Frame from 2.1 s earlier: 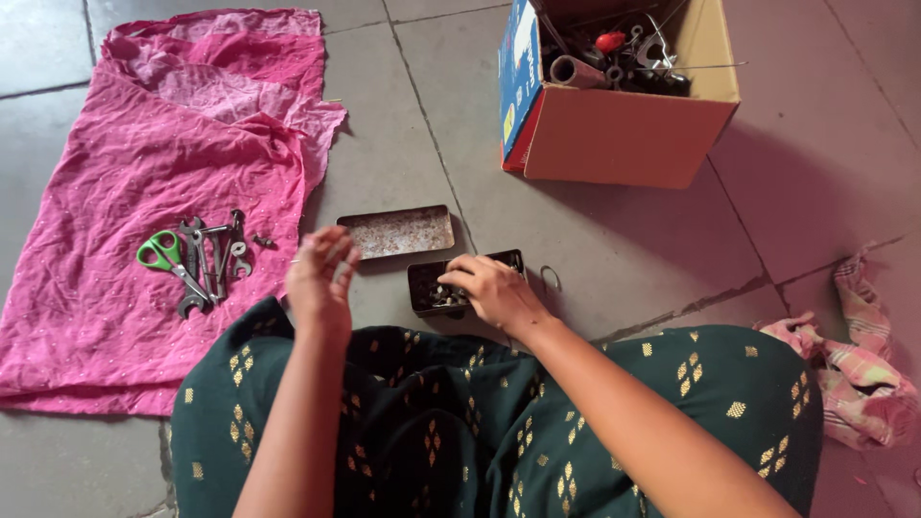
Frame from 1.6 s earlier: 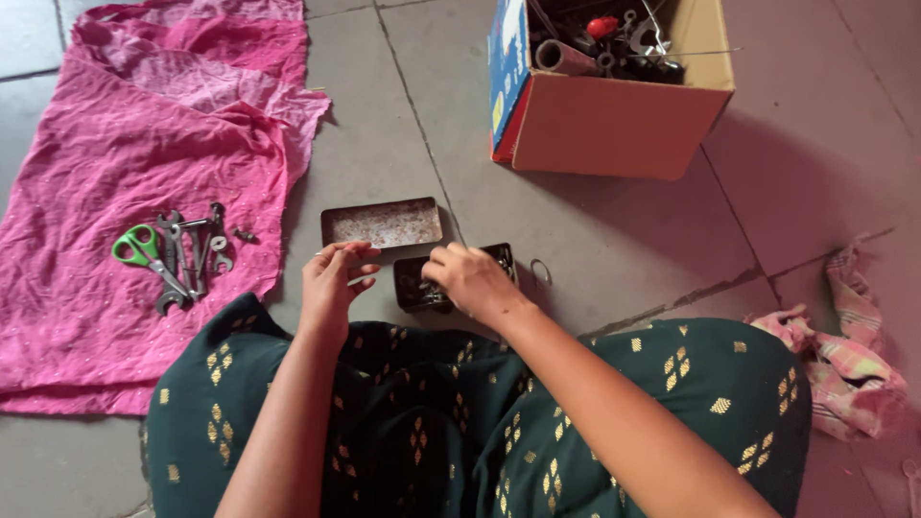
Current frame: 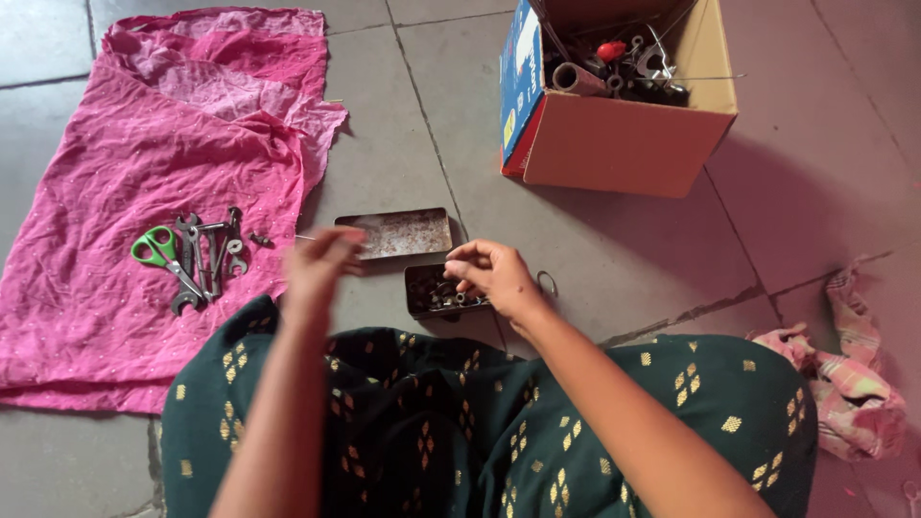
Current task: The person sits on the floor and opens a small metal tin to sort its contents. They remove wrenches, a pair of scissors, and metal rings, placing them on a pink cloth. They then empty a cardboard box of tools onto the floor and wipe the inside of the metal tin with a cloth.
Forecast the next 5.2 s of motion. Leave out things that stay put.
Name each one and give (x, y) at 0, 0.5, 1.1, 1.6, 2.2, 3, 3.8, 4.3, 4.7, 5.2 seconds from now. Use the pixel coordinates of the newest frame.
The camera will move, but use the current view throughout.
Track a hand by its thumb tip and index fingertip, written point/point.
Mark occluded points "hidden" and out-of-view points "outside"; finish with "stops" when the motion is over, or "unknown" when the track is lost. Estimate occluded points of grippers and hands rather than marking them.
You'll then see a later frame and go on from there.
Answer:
thick metal ring: hidden hidden (417, 286) hidden hidden (232, 253) stops
left hand: (352, 240)/(358, 235) (192, 246)/(180, 242) (408, 304)/(404, 284) (268, 241)/(271, 238) (232, 251)/(231, 242) (391, 288)/(393, 281) (387, 262)/(406, 287) (386, 261)/(404, 282) (385, 261)/(403, 282) (363, 248)/(391, 273)
right hand: (454, 265)/(451, 262) (438, 294)/(434, 281) (437, 283)/(435, 274) (450, 281)/(450, 272) (449, 298)/(436, 294) (471, 310)/(434, 300) (462, 254)/(461, 246) (447, 301)/(449, 284) (443, 302)/(452, 287) (472, 232)/(475, 228)

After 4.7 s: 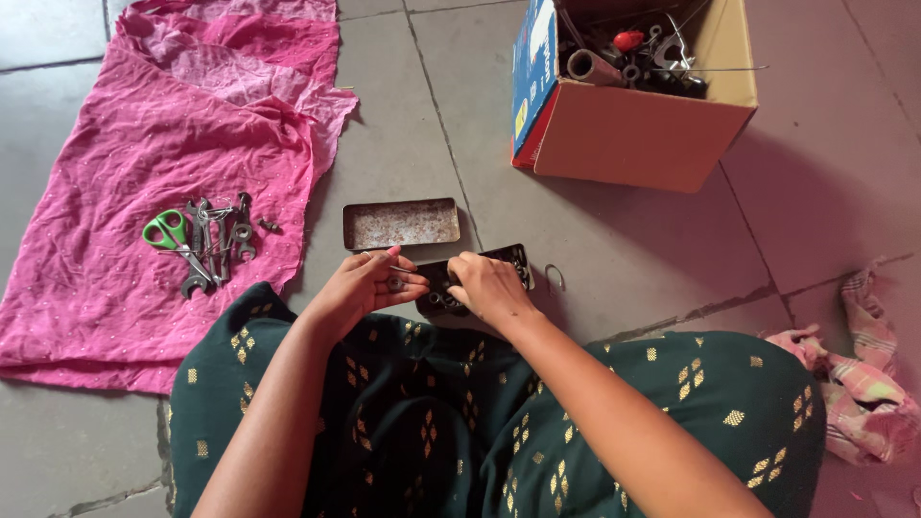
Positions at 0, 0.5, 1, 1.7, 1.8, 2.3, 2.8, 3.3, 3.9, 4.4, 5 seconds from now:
handful of nuts and pins: (394, 282) (378, 272) (379, 271) (388, 279) (387, 280) (414, 287) (373, 274) (379, 276) (374, 279) (388, 280) (390, 283)
left hand: (393, 248)/(410, 269) (371, 234)/(398, 260) (368, 231)/(398, 254) (387, 245)/(401, 272) (388, 243)/(399, 270) (401, 241)/(438, 274) (366, 230)/(402, 249) (372, 230)/(410, 254) (376, 238)/(408, 259) (382, 236)/(415, 262) (385, 242)/(415, 271)
right hand: (450, 292)/(459, 276) (481, 221)/(484, 217) (487, 272)/(489, 267) (521, 269)/(522, 263) (508, 278)/(519, 270) (458, 272)/(465, 266) (480, 299)/(496, 286) (479, 300)/(499, 289) (470, 264)/(472, 259) (450, 277)/(454, 270) (475, 292)/(470, 276)

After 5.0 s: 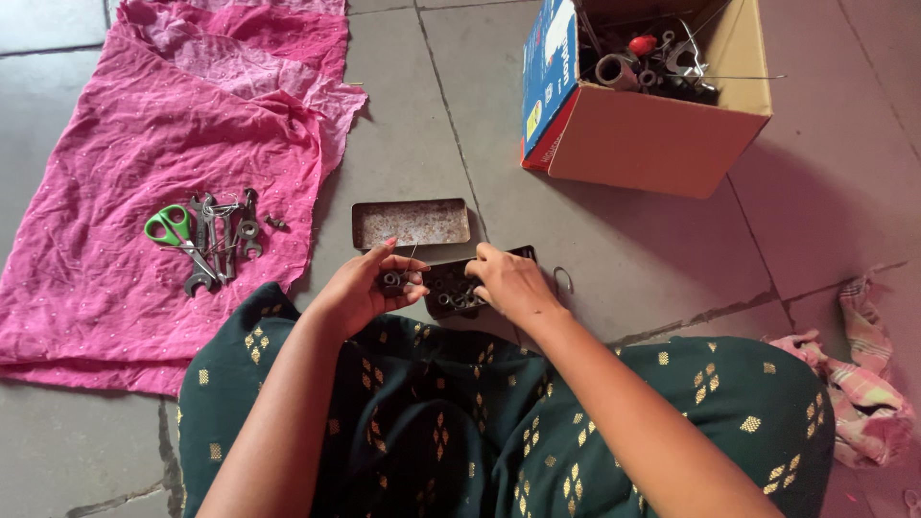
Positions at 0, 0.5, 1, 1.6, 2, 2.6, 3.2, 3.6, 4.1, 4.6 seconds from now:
handful of nuts and pins: (393, 281) (392, 279) (389, 280) (388, 282) (391, 284) (392, 289) (394, 297) (379, 303) (385, 290) (378, 282)
left hand: (389, 240)/(418, 269) (389, 238)/(420, 266) (387, 239)/(414, 267) (387, 240)/(416, 268) (390, 242)/(419, 271) (392, 248)/(414, 277) (386, 263)/(415, 285) (367, 282)/(392, 282) (365, 272)/(390, 274) (358, 257)/(383, 258)
right hand: (478, 291)/(473, 275) (455, 289)/(465, 277) (459, 292)/(464, 276) (460, 296)/(461, 282) (461, 287)/(466, 279) (440, 304)/(450, 292) (455, 291)/(463, 283) (497, 300)/(499, 286) (506, 431)/(506, 420) (509, 319)/(507, 302)

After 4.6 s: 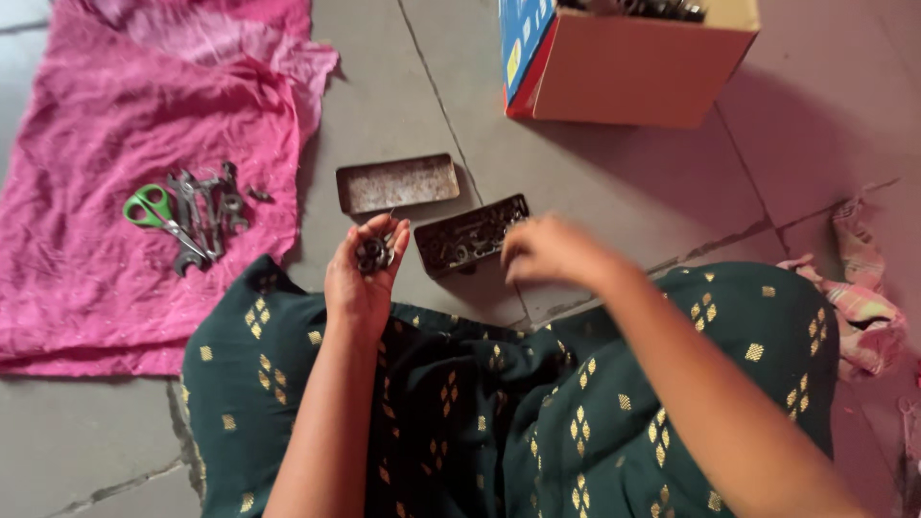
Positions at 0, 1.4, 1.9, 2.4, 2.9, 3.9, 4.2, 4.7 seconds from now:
dark rectangular metal tin: (473, 236) (478, 255) (472, 256) (507, 266) (493, 261) (150, 155) stops
handful of nuts and pins: (374, 253) (398, 276) (427, 295) (347, 236) (227, 178) (209, 128) stops
heap of small nuts, bolts and washers: (473, 242) (473, 247) (474, 259) (507, 266) (500, 264) (185, 196) (219, 196) (219, 196)
left hand: (350, 228)/(377, 228) (375, 241)/(416, 244) (407, 264)/(444, 265) (326, 219)/(342, 219) (168, 189)/(194, 168) (177, 140)/(156, 164) (199, 162)/(92, 166) (210, 169)/(90, 163)
right hand: (512, 280)/(508, 264) (504, 291)/(487, 279) (492, 277)/(493, 266) (515, 269)/(529, 227) (497, 303)/(515, 232) (272, 175)/(291, 155) (486, 205)/(489, 184) (567, 257)/(570, 240)

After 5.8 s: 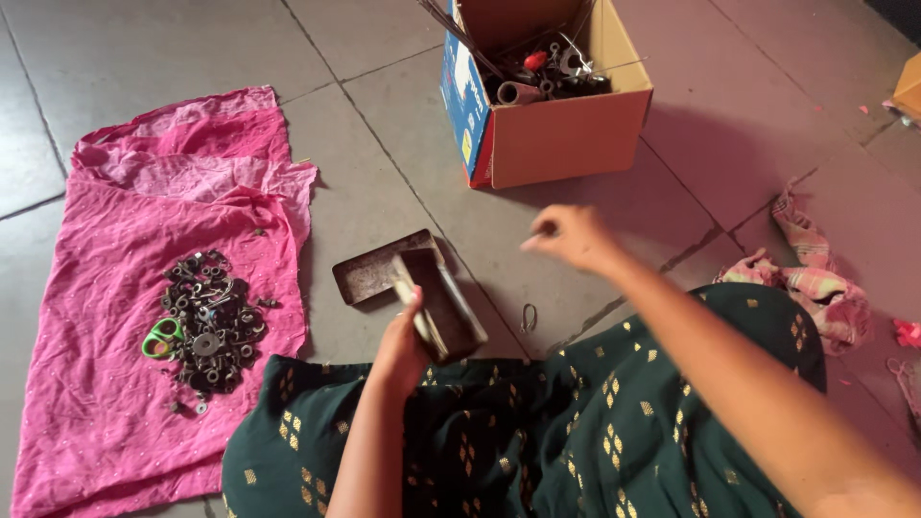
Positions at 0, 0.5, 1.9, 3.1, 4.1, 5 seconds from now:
dark rectangular metal tin: (439, 305) (506, 246) (532, 277) stops
rusty shallow tin lid: (384, 268) (396, 262) (369, 301) stops
printed cardboard box: (547, 94) (547, 94) (544, 90) (460, 97) (473, 105) (433, 77)
pile of assorted hand tools: (553, 73) (553, 73) (543, 93) (427, 88) (384, 123) (353, 136)
long grey tube: (518, 94) (518, 94) (509, 125) (340, 172) (325, 191) (304, 194)
red-handled tool: (535, 60) (535, 60) (529, 74) (400, 84) (363, 119) (332, 128)
left hand: (414, 292)/(437, 297) (410, 299)/(383, 262) (501, 146)/(456, 135) (380, 171)/(391, 175) (344, 174)/(344, 210) (347, 136)/(356, 152)
right hand: (528, 248)/(539, 231) (522, 294)/(513, 207) (619, 103)/(616, 86) outside/(513, 2) outside (446, 25)/(455, 34)

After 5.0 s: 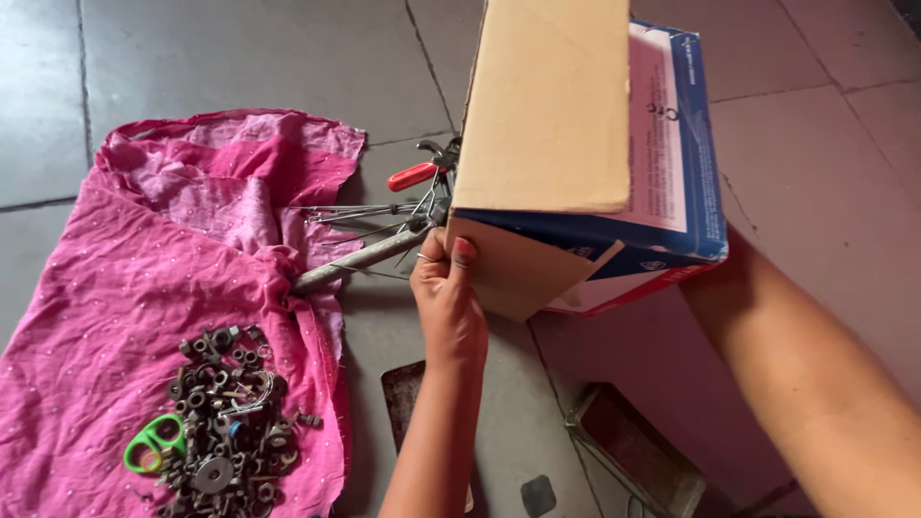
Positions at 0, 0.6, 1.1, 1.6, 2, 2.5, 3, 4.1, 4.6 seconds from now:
printed cardboard box: (583, 180) (567, 163) (552, 157) (626, 185) (796, 232) (895, 304) (892, 329) (912, 293) (774, 256)
pile of assorted hand tools: (432, 187) (374, 218) (367, 264) (396, 251) stops
long grey tube: (360, 259) (315, 274) (307, 275) (307, 275) (307, 275) (307, 275) (307, 275) (307, 275) hidden
red-handled tool: (413, 176) (342, 197) (328, 198) (313, 199) (313, 199) (313, 199) (313, 199) (313, 199) hidden
left hand: (460, 242)/(461, 260) (435, 268)/(454, 240) (426, 262)/(459, 231) (463, 306)/(495, 269) (567, 307)/(599, 272) outside (872, 439)/(913, 412) (722, 347)/(692, 311) (750, 368)/(735, 316)
right hand: (594, 98)/(597, 109) (622, 7)/(638, 22) outside/(591, 14) unknown

